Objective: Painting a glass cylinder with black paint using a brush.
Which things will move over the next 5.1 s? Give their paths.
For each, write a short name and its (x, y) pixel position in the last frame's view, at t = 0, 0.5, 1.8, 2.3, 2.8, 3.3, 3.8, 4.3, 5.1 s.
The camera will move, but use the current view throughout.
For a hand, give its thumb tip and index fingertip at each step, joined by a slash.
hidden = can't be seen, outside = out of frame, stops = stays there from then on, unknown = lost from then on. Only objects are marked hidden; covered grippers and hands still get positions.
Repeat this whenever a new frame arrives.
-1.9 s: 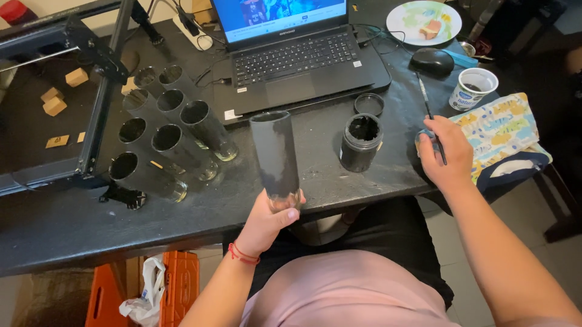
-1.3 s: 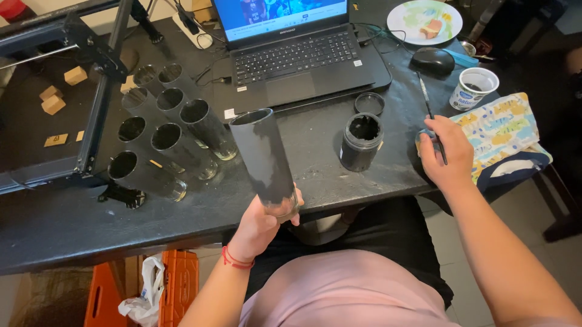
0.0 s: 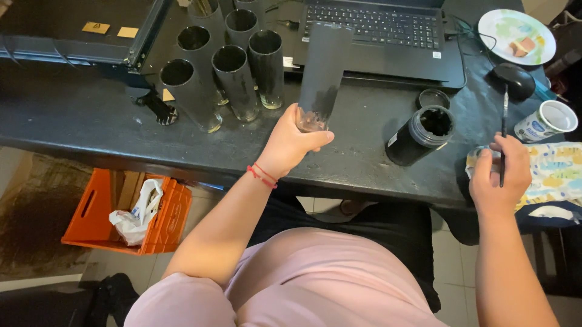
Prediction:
black-painted tall glass: (323, 77) (327, 79) (321, 76) (323, 77) (325, 76) (351, 70) (381, 58) (380, 71) (384, 66)
black-handled paintbrush: (504, 134) (503, 135) (503, 136) (503, 135) (503, 136) outside (502, 124) (481, 117) (517, 108)
left hand: (330, 136)/(306, 128) (313, 136)/(322, 127) (318, 137)/(307, 117) (317, 138)/(300, 125) (321, 139)/(303, 125) (351, 129)/(349, 100) (379, 113)/(377, 77) (377, 123)/(374, 90) (381, 116)/(380, 84)
right hand: (489, 152)/(494, 139) (488, 152)/(494, 139) (489, 152)/(495, 139) (488, 152)/(494, 138) (490, 152)/(494, 139) outside (489, 121)/(487, 123) (464, 114)/(465, 109) (493, 109)/(492, 105)

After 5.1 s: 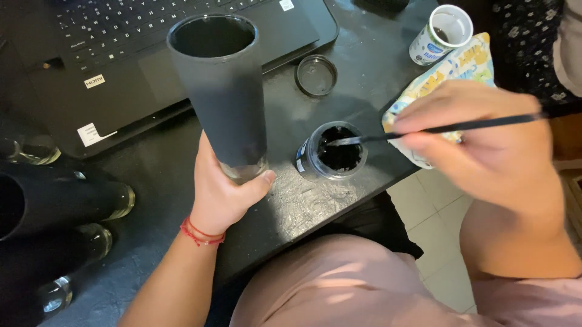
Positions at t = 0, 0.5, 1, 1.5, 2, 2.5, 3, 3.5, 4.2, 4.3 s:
black-painted tall glass: (227, 98) (245, 94) (239, 92) (247, 93) (260, 98) (261, 101) (258, 99) (266, 98) (271, 97) (274, 97)
black-handled paintbrush: (435, 130) (470, 121) (388, 191) (381, 197) (405, 203) (409, 233) (403, 231) (411, 197) (402, 206) (384, 200)
left hand: (268, 171)/(239, 123) (275, 172)/(256, 145) (273, 174)/(248, 160) (276, 185)/(258, 173) (279, 194)/(260, 183) (281, 194)/(262, 174) (278, 184)/(257, 166) (281, 184)/(255, 147) (274, 175)/(242, 147) (274, 175)/(242, 149)
right hand: (403, 136)/(399, 130) (556, 123)/(531, 113) (400, 206)/(410, 187) (391, 211)/(397, 195) (415, 215)/(414, 199) (409, 238)/(408, 224) (401, 237)/(404, 222) (435, 213)/(444, 200) (412, 219)/(421, 205) (387, 213)/(397, 206)

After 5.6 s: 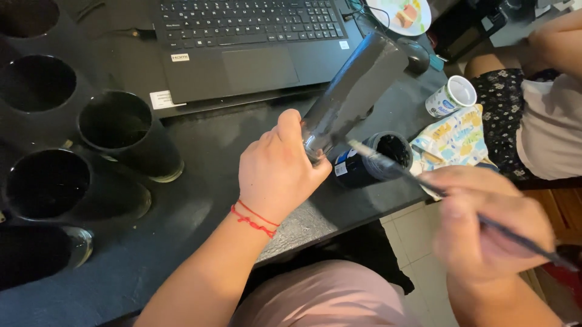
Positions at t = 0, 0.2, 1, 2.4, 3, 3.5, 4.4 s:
black-painted tall glass: (353, 97) (354, 97) (351, 102) (362, 102) (367, 104) (360, 106) (338, 117)
black-handled paintbrush: (459, 203) (444, 197) (426, 200) (457, 238) (466, 241) (464, 230) (462, 217)
left hand: (313, 154)/(295, 133) (310, 153)/(296, 135) (311, 155)/(295, 136) (325, 164)/(301, 132) (333, 169)/(309, 133) (332, 194)/(341, 158) (289, 196)/(335, 184)
right hand: (455, 202)/(461, 201) (437, 195)/(438, 192) (412, 198)/(417, 187) (451, 273)/(439, 220) (457, 250)/(455, 231) unknown

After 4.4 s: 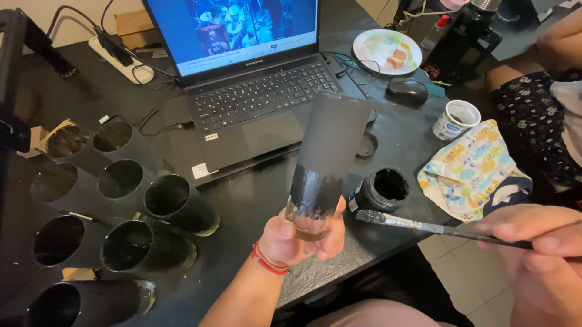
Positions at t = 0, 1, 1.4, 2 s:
black-painted tall glass: (326, 165) (303, 153) (302, 152) (301, 143)
black-handled paintbrush: (468, 235) (541, 126) (469, 147) (448, 158)
left hand: (295, 234)/(337, 219) (311, 188)/(272, 156) (273, 228)/(316, 217) (315, 212)/(324, 186)
right hand: (541, 254)/(546, 245) outside/(578, 179) (511, 181)/(505, 164) (462, 153)/(462, 155)

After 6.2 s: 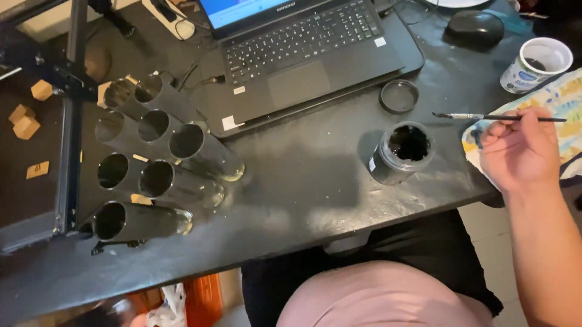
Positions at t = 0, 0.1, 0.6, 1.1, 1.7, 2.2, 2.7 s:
black-painted tall glass: hidden (119, 310) (285, 123) (351, 87) (336, 94) (377, 73) (413, 58)
black-handled paintbrush: (498, 117) (501, 115) (509, 113) (516, 107) (427, 71) (456, 63) (473, 61)
round black jar lid: (399, 96) (399, 96) (399, 96) (399, 96) (398, 93) (433, 80) (445, 75)
right hand: (524, 111)/(523, 118) (527, 110)/(528, 116) (537, 110)/(537, 115) (546, 110)/(546, 112) (421, 103)/(431, 103) (447, 91)/(451, 100) (461, 88)/(464, 86)

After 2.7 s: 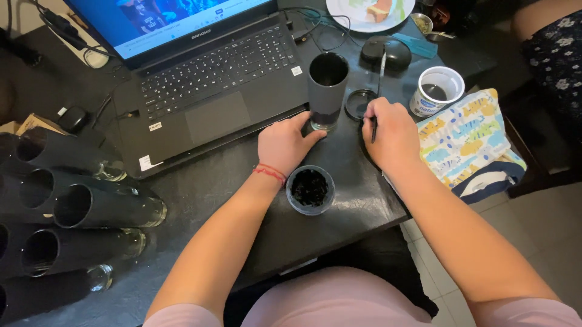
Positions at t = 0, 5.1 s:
black-painted tall glass: (326, 91) (323, 128)
round black jar lid: (360, 104) (357, 124)
left hand: (322, 136)/(309, 119) (147, 250)/(138, 236)

